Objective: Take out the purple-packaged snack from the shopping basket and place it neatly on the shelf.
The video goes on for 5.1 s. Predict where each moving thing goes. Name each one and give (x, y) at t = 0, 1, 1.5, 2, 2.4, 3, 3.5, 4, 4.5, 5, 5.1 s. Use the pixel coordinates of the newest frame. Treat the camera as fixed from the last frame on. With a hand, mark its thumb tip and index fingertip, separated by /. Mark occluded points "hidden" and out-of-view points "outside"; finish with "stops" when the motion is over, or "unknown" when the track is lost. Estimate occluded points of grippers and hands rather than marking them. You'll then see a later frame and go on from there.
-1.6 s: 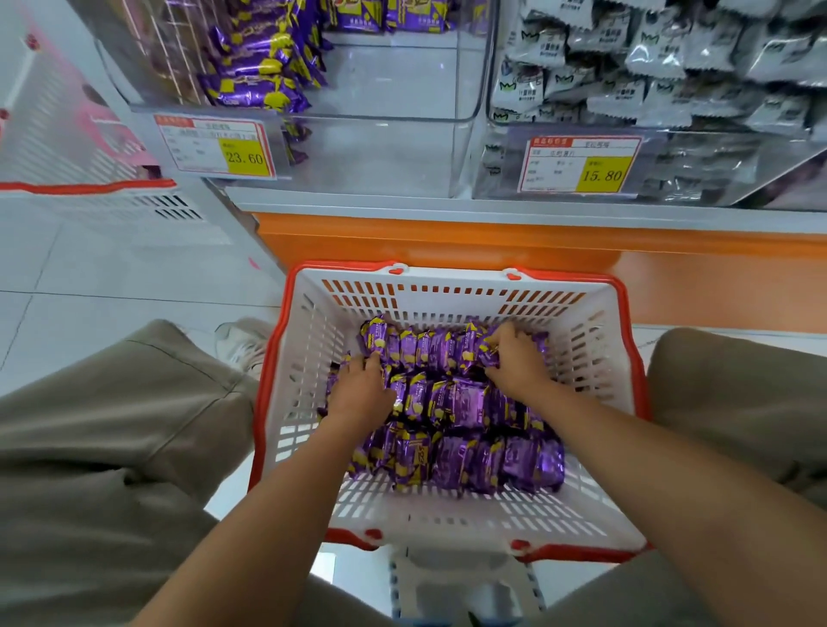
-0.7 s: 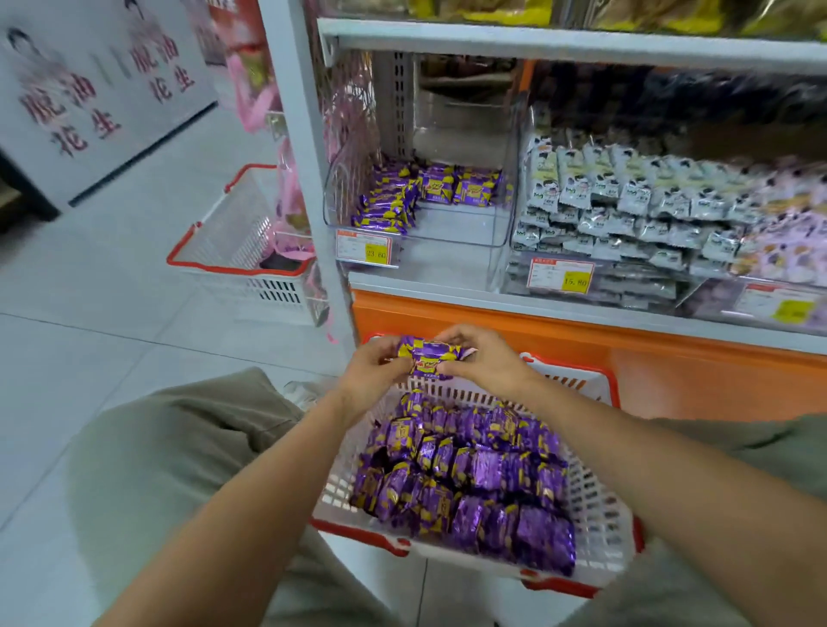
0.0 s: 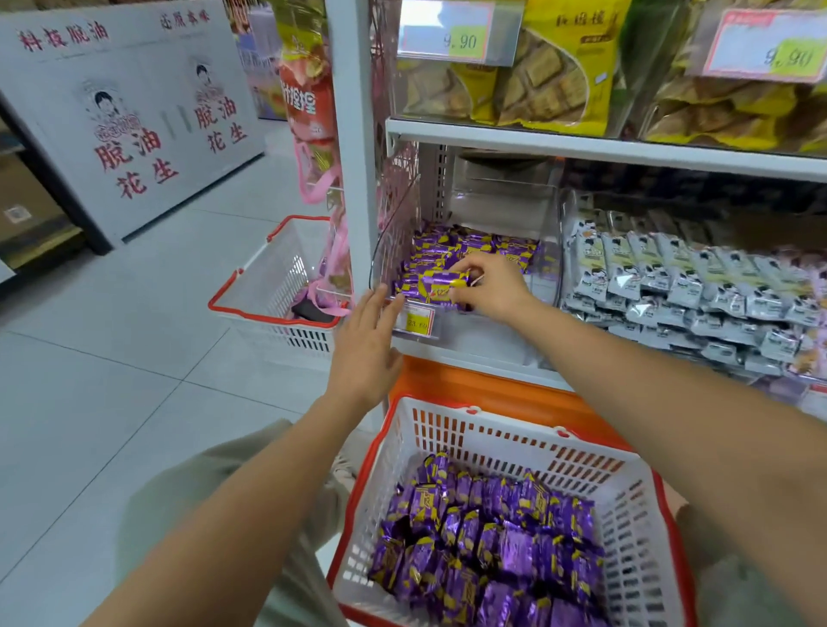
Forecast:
purple and yellow snack packet: (442, 286) (426, 290) stops
bunch of purple snack packets: hidden hidden hidden hidden (521, 544) (534, 546) (542, 485) (516, 494) (509, 456) (498, 357) (492, 332)
left hand: (389, 352)/(397, 300) (388, 350)/(398, 298) (390, 352)/(398, 300) (466, 460)/(471, 458) (492, 551)/(499, 526) (509, 544)/(512, 534) (510, 480)/(521, 496) (510, 460)/(498, 461) (508, 461)/(501, 423) (494, 395)/(482, 332) (486, 368)/(475, 306)
right hand: (448, 294)/(452, 273) (436, 272)/(443, 281) (451, 265)/(447, 273) (539, 416)/(527, 420) (546, 535)/(577, 520) (549, 542)/(567, 520) (538, 501)/(558, 452) (543, 493)/(520, 465) (510, 474)/(527, 415) (495, 388)/(510, 333) (489, 363)/(504, 309)

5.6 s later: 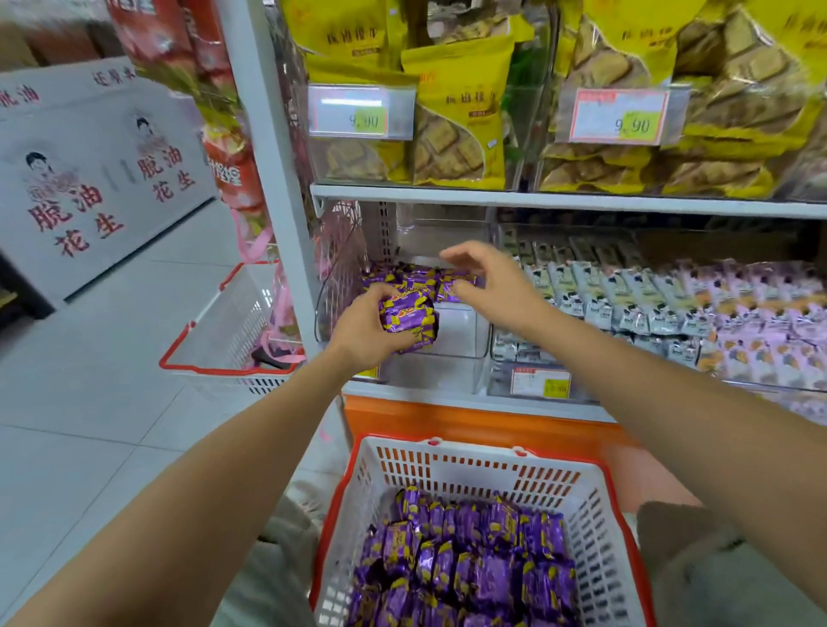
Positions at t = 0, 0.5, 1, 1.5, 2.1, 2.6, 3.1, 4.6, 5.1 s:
bunch of purple snack packets: (408, 314) (441, 304) (457, 309) (457, 304) (457, 299) (454, 302) (458, 294) (457, 311) (457, 311)
left hand: (417, 342)/(399, 303) (444, 322)/(429, 284) (453, 323)/(446, 292) (454, 323)/(449, 291) (465, 318)/(440, 295) (458, 314)/(427, 296) (461, 314)/(449, 302) (496, 555)/(485, 535) (509, 532)/(492, 531)
right hand: (456, 286)/(441, 259) (485, 271)/(488, 246) (487, 269)/(491, 241) (489, 281)/(494, 250) (489, 308)/(498, 266) (506, 335)/(505, 285) (507, 335)/(506, 285) (569, 537)/(576, 484) (574, 548)/(576, 513)

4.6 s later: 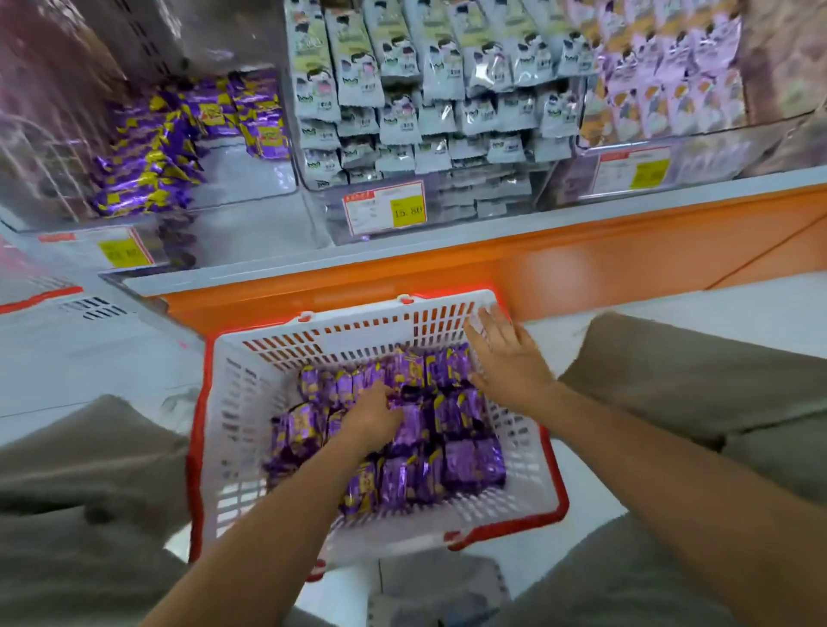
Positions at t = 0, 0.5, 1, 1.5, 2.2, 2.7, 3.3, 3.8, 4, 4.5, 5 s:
bunch of purple snack packets: (407, 371) (414, 365) (418, 374) (439, 399) (404, 392) (390, 384) (368, 369) (282, 311) (209, 231) (163, 130) (202, 116)
left hand: (401, 408)/(390, 391) (417, 378)/(399, 384) (417, 389)/(397, 391) (431, 422)/(382, 405) (387, 398)/(401, 387) (399, 390)/(372, 381) (367, 408)/(356, 364) (292, 357)/(259, 303) (211, 290)/(164, 200) (153, 165)/(100, 103) (159, 142)/(119, 77)
right hand: (468, 370)/(470, 316) (474, 378)/(474, 343) (428, 401)/(425, 336) (452, 414)/(445, 358) (410, 414)/(398, 354) (396, 420)/(378, 351) (377, 395)/(368, 341) (284, 353)/(261, 279) (203, 279)/(165, 183) (168, 156)/(143, 63) (194, 137)/(197, 75)

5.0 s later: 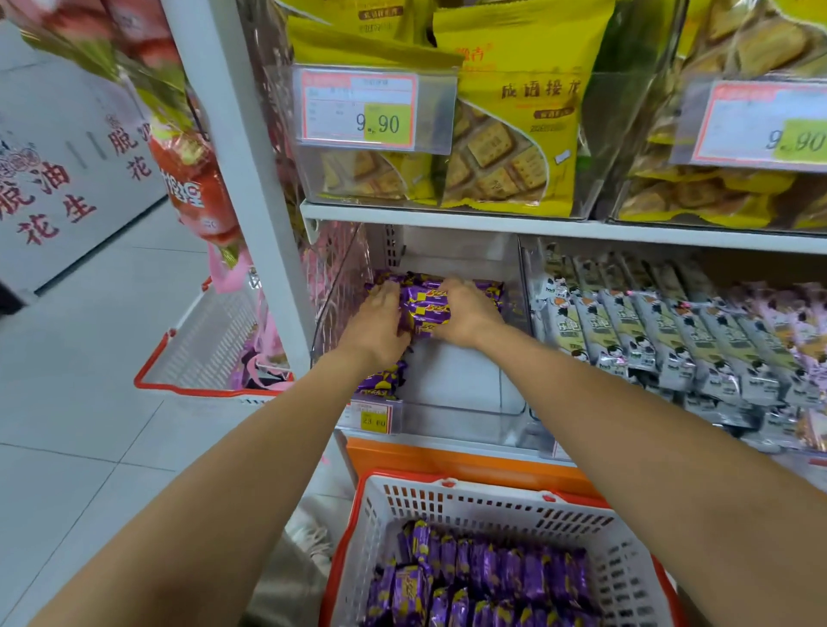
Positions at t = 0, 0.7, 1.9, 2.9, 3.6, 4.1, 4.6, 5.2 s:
bunch of purple snack packets: (425, 306) (431, 310) (426, 315) (430, 324) stops
left hand: (406, 332)/(394, 283) (402, 342)/(391, 309) (403, 340)/(395, 327) (485, 598)/(483, 560) (510, 604)/(526, 572) (498, 577)/(493, 567) (471, 558)/(474, 552) (504, 556)/(482, 537)
right hand: (428, 332)/(442, 289) (440, 327)/(454, 285) (439, 323)/(432, 309) (556, 601)/(568, 571) (549, 615)/(543, 569) (551, 615)/(544, 569) (550, 600)/(542, 574) (545, 597)/(537, 570)

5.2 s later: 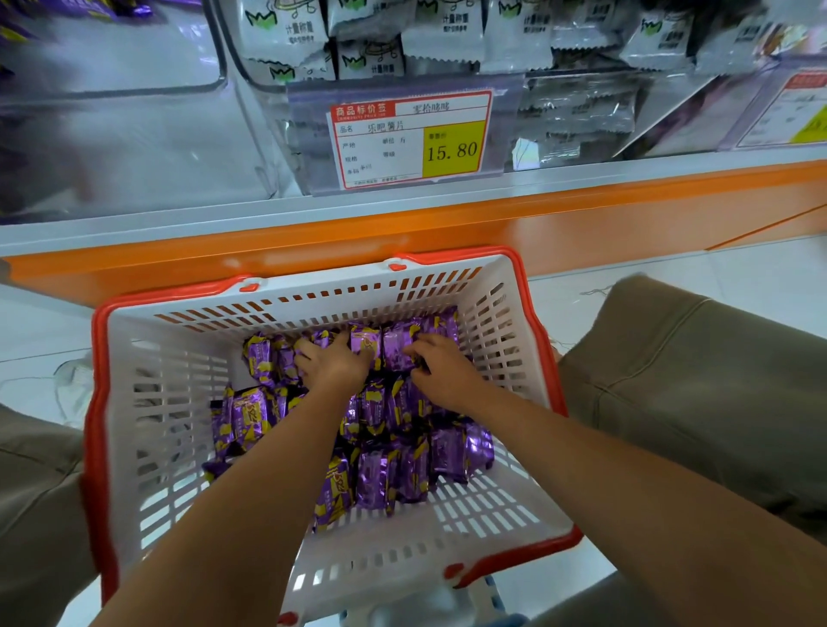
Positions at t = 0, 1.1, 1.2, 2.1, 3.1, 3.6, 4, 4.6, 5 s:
bunch of purple snack packets: (367, 345) (336, 372) (335, 386) (100, 531) hidden outside (15, 12) (32, 13) outside
left hand: (368, 342)/(344, 329) (354, 367)/(335, 344) (337, 360)/(324, 350) (151, 517)/(109, 358) unknown
right hand: (414, 368)/(406, 344) (358, 338)/(330, 354) (347, 339)/(332, 348) (223, 451)/(162, 320) outside (28, 51)/outside (102, 77)/outside (75, 66)/(112, 11) outside

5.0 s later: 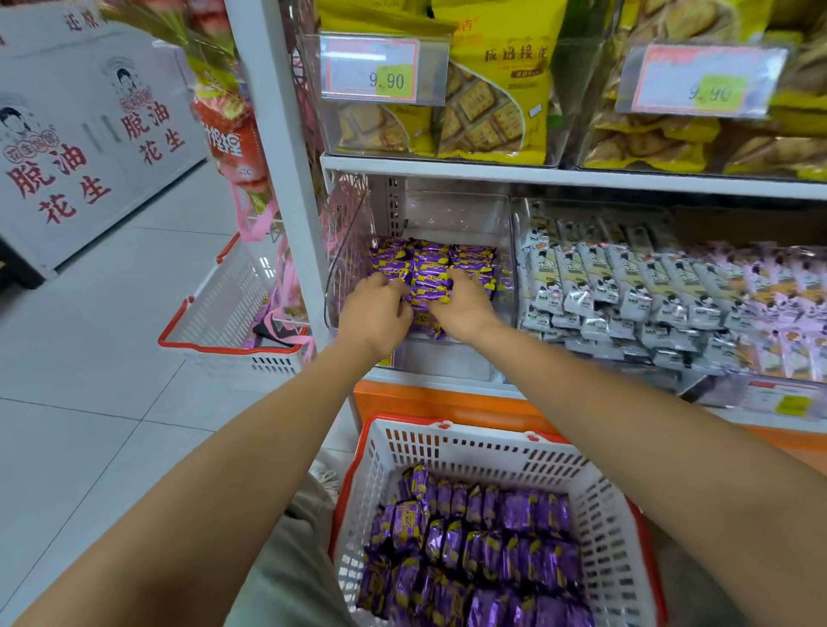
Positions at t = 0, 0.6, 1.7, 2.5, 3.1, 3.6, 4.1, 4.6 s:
bunch of purple snack packets: (429, 308) (431, 326) stops
purple and yellow snack packet: hidden hidden (439, 538) (475, 495) (467, 484) (468, 477) (483, 475) (509, 475)
purple and yellow snack packet: hidden hidden (453, 543) (477, 493) (475, 481) (480, 470) (475, 479) (456, 474)
left hand: (402, 300)/(403, 287) (460, 500)/(458, 490) (440, 550)/(449, 515) (485, 521)/(457, 492) (474, 509)/(465, 504) (466, 477)/(473, 478) (463, 461)/(470, 472) (444, 466)/(455, 471)
right hand: (430, 303)/(447, 276) (520, 493)/(508, 489) (460, 530)/(476, 536) (486, 460)/(485, 477) (478, 508)/(483, 470) (478, 496)/(488, 462) (482, 483)/(484, 462) (524, 473)/(517, 458)

